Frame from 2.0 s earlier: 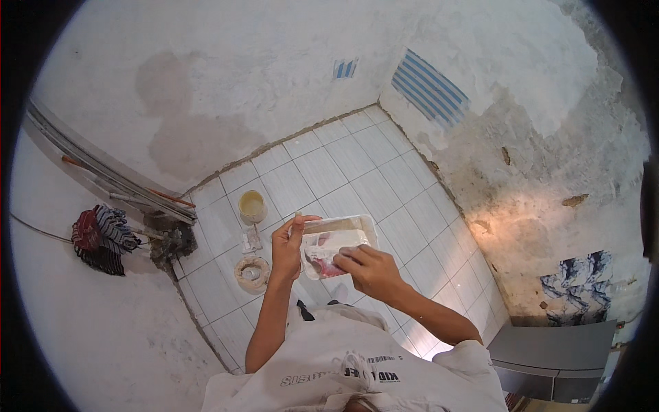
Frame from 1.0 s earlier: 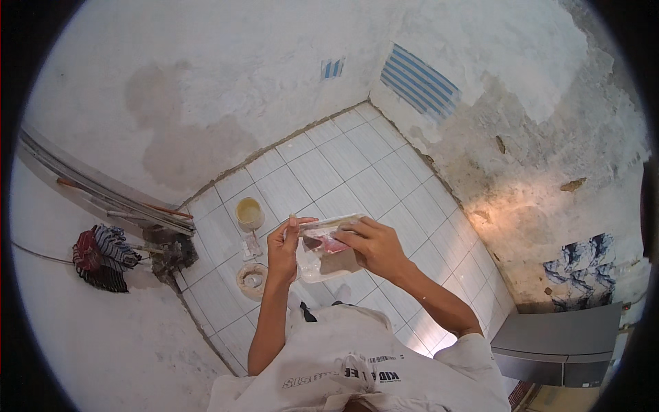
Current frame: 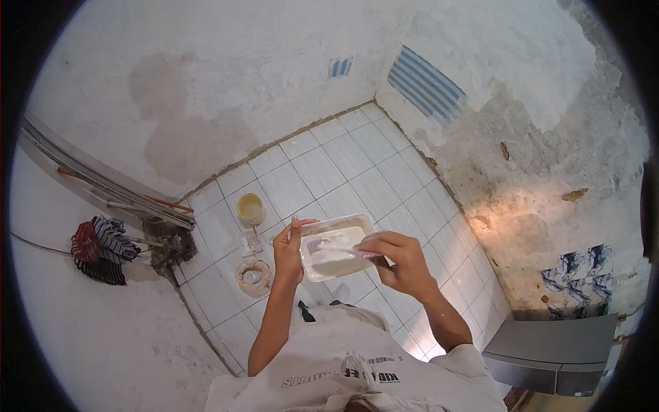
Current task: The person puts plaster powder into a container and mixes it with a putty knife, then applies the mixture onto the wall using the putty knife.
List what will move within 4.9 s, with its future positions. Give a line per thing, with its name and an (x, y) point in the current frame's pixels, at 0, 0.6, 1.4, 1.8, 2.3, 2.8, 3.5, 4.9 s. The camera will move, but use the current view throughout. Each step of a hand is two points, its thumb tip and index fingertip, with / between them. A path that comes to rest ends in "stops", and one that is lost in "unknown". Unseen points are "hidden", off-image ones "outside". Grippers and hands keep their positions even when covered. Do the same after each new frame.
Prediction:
rectangular plastic plaster container: (338, 247) (341, 253) (342, 253) (336, 254) (342, 255) (356, 253) (408, 253) (493, 191)
red-handled putty knife: (344, 250) (338, 247) (341, 258) (335, 257) (335, 275) (346, 278) (413, 253) (504, 193)
left hand: (296, 220)/(314, 223) (304, 219)/(323, 225) (302, 220)/(321, 227) (295, 222)/(315, 227) (301, 223)/(321, 228) (317, 221)/(333, 226) (385, 221)/(394, 227) (486, 162)/(486, 177)
right hand: (370, 260)/(359, 247) (362, 252)/(354, 240) (361, 266)/(353, 260) (359, 256)/(350, 250) (359, 272)/(348, 267) (370, 276)/(360, 269) (427, 260)/(426, 250) (511, 199)/(510, 194)

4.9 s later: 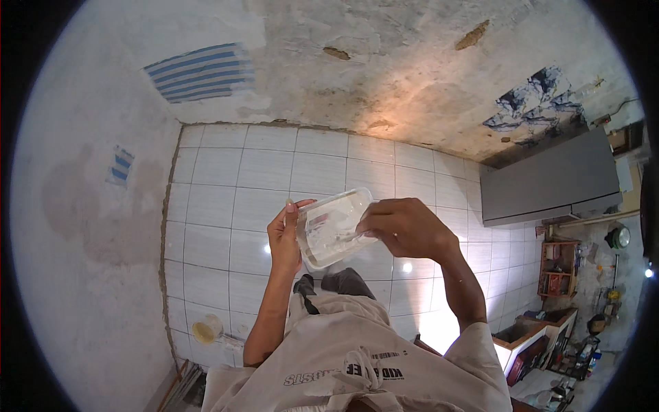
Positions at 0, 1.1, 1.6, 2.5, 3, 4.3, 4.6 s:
rectangular plastic plaster container: (336, 229) (393, 132) (386, 113) (370, 111) (365, 112) (334, 85) (347, 69)
red-handled putty knife: (352, 237) (405, 134) (388, 127) (371, 115) (360, 122) (338, 84) (350, 62)
left hand: (289, 202)/(312, 204) (354, 102)/(368, 115) (350, 82)/(365, 96) (341, 80)/(356, 95) (335, 81)/(350, 96) (307, 61)/(317, 74) (322, 43)/(330, 56)
right hand: (372, 233)/(364, 230) (423, 139)/(417, 131) (405, 129)/(401, 122) (387, 119)/(383, 110) (376, 127)/(371, 120) (352, 91)/(345, 85) (366, 70)/(360, 64)

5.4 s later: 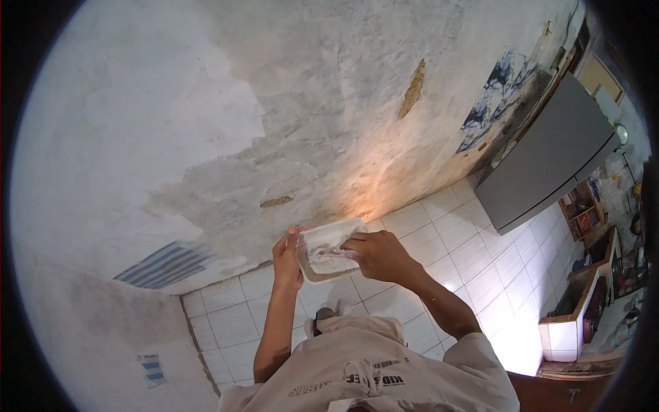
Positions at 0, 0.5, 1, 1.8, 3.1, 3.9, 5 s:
rectangular plastic plaster container: (333, 250) (336, 259) (338, 259) (316, 261) (241, 315) (210, 330) (202, 320)
red-handled putty knife: (335, 252) (341, 259) (341, 269) (317, 243) (235, 318) (205, 326) (221, 314)
left hand: (292, 227)/(309, 231) (299, 233)/(315, 237) (299, 235)/(318, 239) (279, 233)/(297, 238) (219, 283)/(237, 291) (200, 291)/(214, 303) (187, 284)/(203, 295)
right hand: (355, 260)/(348, 250) (356, 266)/(355, 258) (355, 267)/(352, 262) (332, 246)/(328, 238) (252, 334)/(245, 323) (210, 339)/(211, 328) (217, 319)/(224, 318)

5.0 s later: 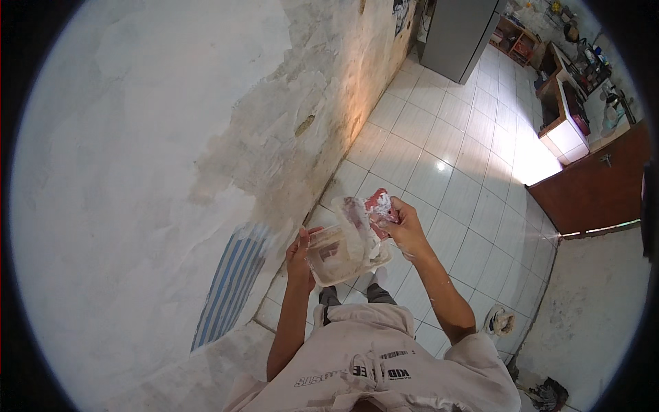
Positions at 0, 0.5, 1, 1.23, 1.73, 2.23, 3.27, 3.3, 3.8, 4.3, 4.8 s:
rectangular plastic plaster container: (345, 253) (325, 236) (307, 253) (304, 257) (302, 259) (306, 257) (318, 257) (319, 256) (340, 252) (344, 259) (339, 263)
red-handled putty knife: (369, 212) (361, 210) (347, 222) (320, 220) (304, 222) (310, 220) (311, 234) (315, 234) (367, 242) (342, 258) (336, 262)
left hand: (303, 230)/(323, 232) (291, 226)/(304, 225) (283, 241)/(291, 242) (279, 244)/(286, 246) (280, 243)/(283, 246) (284, 241)/(289, 245) (295, 242)/(303, 245) (296, 243)/(304, 245) (320, 244)/(327, 245) (327, 246)/(335, 250) (322, 248)/(330, 255)
right hand: (370, 221)/(372, 215) (362, 213)/(363, 205) (346, 225)/(350, 221) (321, 221)/(323, 220) (301, 224)/(304, 222) (311, 225)/(313, 222) (312, 237)/(313, 233) (316, 238)/(316, 235) (371, 247)/(369, 240) (354, 259)/(348, 256) (346, 263)/(341, 259)

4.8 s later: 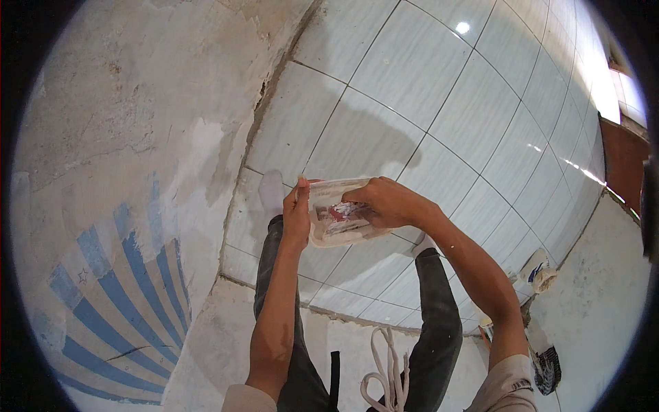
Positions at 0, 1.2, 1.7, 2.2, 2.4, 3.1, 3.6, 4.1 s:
rectangular plastic plaster container: (346, 212) (293, 218) (264, 206) (269, 204) (271, 205) (278, 199) stops
red-handled putty knife: (339, 213) (345, 112) (264, 100) (288, 100) (278, 90) (262, 110) (284, 112) (253, 108)
left hand: (301, 178)/(322, 186) (241, 197)/(262, 198) (206, 184)/(228, 181) (209, 178)/(234, 178) (211, 179)/(234, 179) (219, 173)/(243, 174) (225, 168)/(248, 170) (220, 171)/(243, 170)
right hand: (365, 215)/(351, 207) (350, 113)/(350, 109) (266, 101)/(271, 98) (289, 106)/(294, 101) (281, 97)/(285, 89) (260, 117)/(266, 109) (285, 116)/(290, 109) (256, 123)/(260, 105)

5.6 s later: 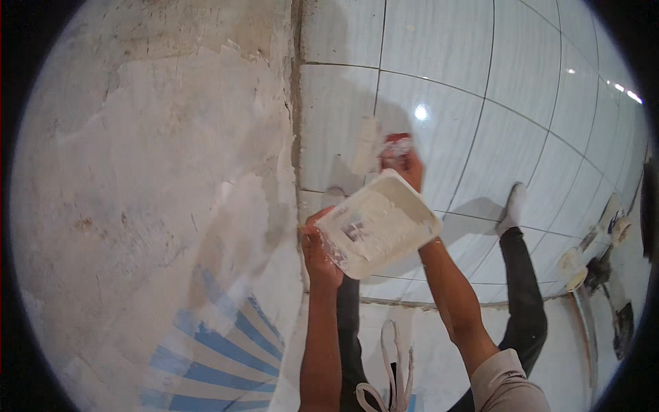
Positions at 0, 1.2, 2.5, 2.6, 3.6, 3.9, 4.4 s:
rectangular plastic plaster container: (377, 225) (494, 264) (469, 263) (468, 266) (454, 267) (424, 264) (334, 240)
red-handled putty knife: (384, 148) (478, 253) (454, 254) (455, 254) (442, 259) (444, 247) (341, 113)
left hand: (303, 230)/(328, 210) (452, 225)/(465, 220) (417, 226)/(437, 222) (413, 226)/(432, 225) (411, 225)/(426, 228) (373, 238)/(391, 232) (276, 259)/(294, 241)
right hand: (387, 155)/(388, 146) (514, 247)/(502, 242) (489, 254)/(474, 243) (482, 257)/(469, 244) (466, 269)/(448, 254) (456, 262)/(440, 245) (343, 115)/(346, 111)

